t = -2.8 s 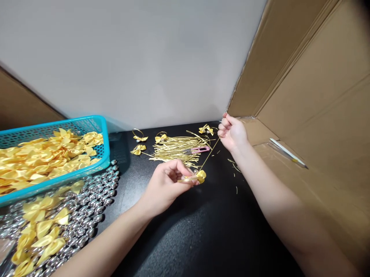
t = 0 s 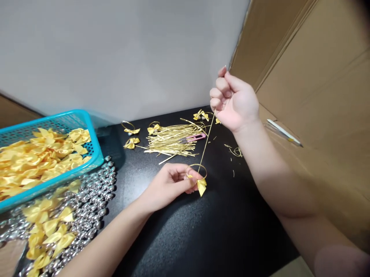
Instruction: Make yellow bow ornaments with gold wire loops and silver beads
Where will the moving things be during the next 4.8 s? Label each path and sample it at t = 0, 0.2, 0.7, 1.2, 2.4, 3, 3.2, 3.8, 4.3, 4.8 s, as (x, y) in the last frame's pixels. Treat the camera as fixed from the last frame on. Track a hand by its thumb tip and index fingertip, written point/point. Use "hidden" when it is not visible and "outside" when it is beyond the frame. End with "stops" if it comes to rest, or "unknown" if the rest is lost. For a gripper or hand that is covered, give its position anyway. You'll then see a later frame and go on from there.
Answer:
yellow bow ornament with gold wire loop: (199, 183) (199, 181) (196, 173) (199, 174) (194, 166) (194, 165) (193, 164) (191, 164) (192, 172) (190, 183)
long thin gold thread: (207, 141) (205, 142) (207, 137) (211, 138) (207, 137) (213, 132) (216, 129) (208, 142) (194, 151) (192, 163)
left hand: (202, 181)/(202, 183) (200, 178)/(202, 182) (198, 170)/(199, 170) (198, 172)/(199, 173) (193, 168)/(194, 165) (194, 168)/(195, 165) (193, 166)/(193, 162) (191, 165)/(191, 162) (193, 173)/(193, 171) (189, 181)/(187, 178)
right hand: (222, 67)/(223, 74) (219, 71)/(220, 77) (230, 64)/(230, 67) (229, 49)/(231, 54) (222, 59)/(222, 64) (236, 52)/(235, 53) (244, 47)/(242, 47) (229, 59)/(227, 65) (190, 140)/(190, 143) (196, 156)/(195, 159)

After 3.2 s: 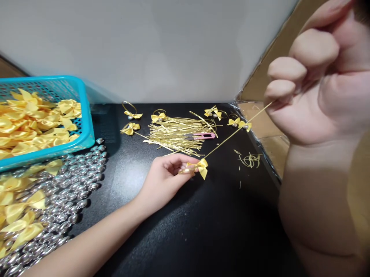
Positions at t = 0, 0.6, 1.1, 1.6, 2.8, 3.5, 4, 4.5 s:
yellow bow ornament with gold wire loop: (199, 167) (197, 167) (196, 176) (192, 188) (191, 193) (190, 194) (191, 192) (192, 192)
long thin gold thread: (236, 132) (223, 145) (202, 152) (196, 164) (195, 162) (197, 165) stops
left hand: (199, 170)/(200, 166) (197, 168)/(198, 164) (198, 178)/(198, 175) (192, 187)/(189, 182) (189, 188)/(188, 188) (188, 193)/(183, 192) (188, 192)/(189, 190) (190, 195)/(191, 191)
right hand: (317, 22)/(346, 6) (292, 37)/(313, 32) (197, 137)/(197, 141) (201, 157)/(200, 161) (195, 185)/(190, 184) (195, 186)/(196, 189) (196, 184)/(196, 187) (197, 183)/(198, 188)

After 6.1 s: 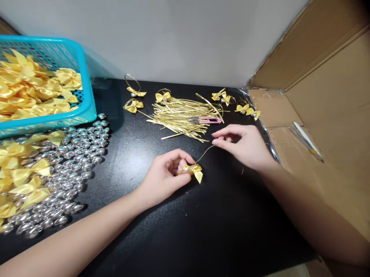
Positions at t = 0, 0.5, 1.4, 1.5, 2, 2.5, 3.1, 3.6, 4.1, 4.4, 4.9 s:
long thin gold thread: (208, 148) (208, 150) (212, 140) (213, 140) (201, 163) (202, 161) (216, 145) stops
pink thread snips: (206, 121) (206, 121) (206, 121) (206, 121) (206, 121) (206, 121) (206, 121) (206, 121) (204, 121) (213, 115) (210, 169)
right hand: (213, 141)/(212, 138) (210, 139)/(209, 139) (200, 165)/(201, 169) (201, 163)/(202, 167) (206, 157)/(209, 163) (208, 154)/(211, 160) (234, 124)/(235, 129) (221, 125)/(219, 122) (204, 123)/(205, 122) (216, 114)/(213, 118) (211, 159)/(206, 179)

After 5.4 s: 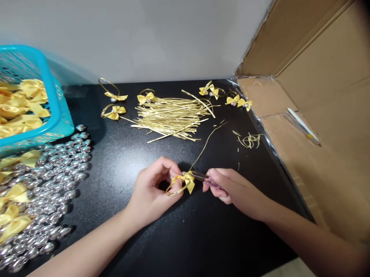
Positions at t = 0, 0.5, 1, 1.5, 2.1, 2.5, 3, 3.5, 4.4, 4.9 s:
pink thread snips: (207, 181) (205, 180) (203, 181) (202, 180) (202, 180) (217, 155) (212, 146) (226, 150) stops
left hand: (182, 181)/(178, 180) (180, 183)/(178, 186) (182, 184)/(180, 188) (184, 184)/(182, 187) (185, 184)/(183, 189) (182, 181)/(179, 183) (183, 179)/(179, 175) (185, 180)/(180, 175) (184, 180)/(181, 177) (184, 182)/(183, 184)
right hand: (207, 168)/(206, 193) (206, 170)/(208, 196) (205, 170)/(204, 194) (203, 171)/(203, 194) (203, 171)/(205, 194) (216, 158)/(212, 158) (213, 148)/(210, 143) (202, 157)/(197, 151) (188, 173)/(192, 176) (189, 173)/(191, 177)

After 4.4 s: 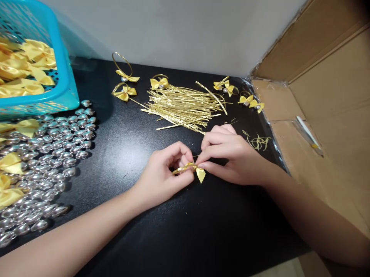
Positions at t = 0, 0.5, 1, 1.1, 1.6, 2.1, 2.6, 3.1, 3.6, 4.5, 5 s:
yellow bow ornament with gold wire loop: (196, 171) (197, 173) (195, 172) (195, 171) (195, 172) (194, 165) (195, 161) (194, 159) (194, 163) (192, 157) (193, 161)
left hand: (192, 171)/(190, 168) (192, 174)/(191, 175) (197, 172)/(194, 172) (197, 172)/(194, 172) (196, 171)/(195, 172) (195, 163)/(193, 159) (190, 163)/(192, 164) (194, 163)/(196, 160) (193, 161)/(192, 167) (184, 153)/(183, 154) (195, 162)/(195, 160)
right hand: (198, 165)/(201, 168) (199, 165)/(200, 169) (202, 166)/(201, 171) (201, 166)/(201, 171) (202, 166)/(204, 172) (200, 162)/(202, 164) (196, 158)/(200, 164) (196, 157)/(200, 163) (195, 155)/(198, 160) stops

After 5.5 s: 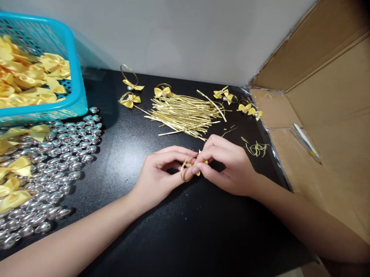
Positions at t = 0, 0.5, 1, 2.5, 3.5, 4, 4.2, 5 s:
yellow bow ornament with gold wire loop: (194, 167) (192, 168) (190, 168) (190, 161) (192, 161) (192, 160) (192, 161) (192, 163)
left hand: (199, 171)/(199, 168) (196, 168)/(197, 171) (199, 172)/(197, 173) (195, 161)/(193, 163) (194, 163)/(192, 157) (192, 162)/(192, 161) (192, 163)/(193, 162) (194, 169)/(190, 168)
right hand: (199, 163)/(200, 170) (199, 162)/(200, 169) (196, 165)/(200, 170) (197, 158)/(194, 155) (198, 159)/(195, 163) (202, 161)/(199, 163) (199, 162)/(197, 162) (197, 162)/(195, 167)

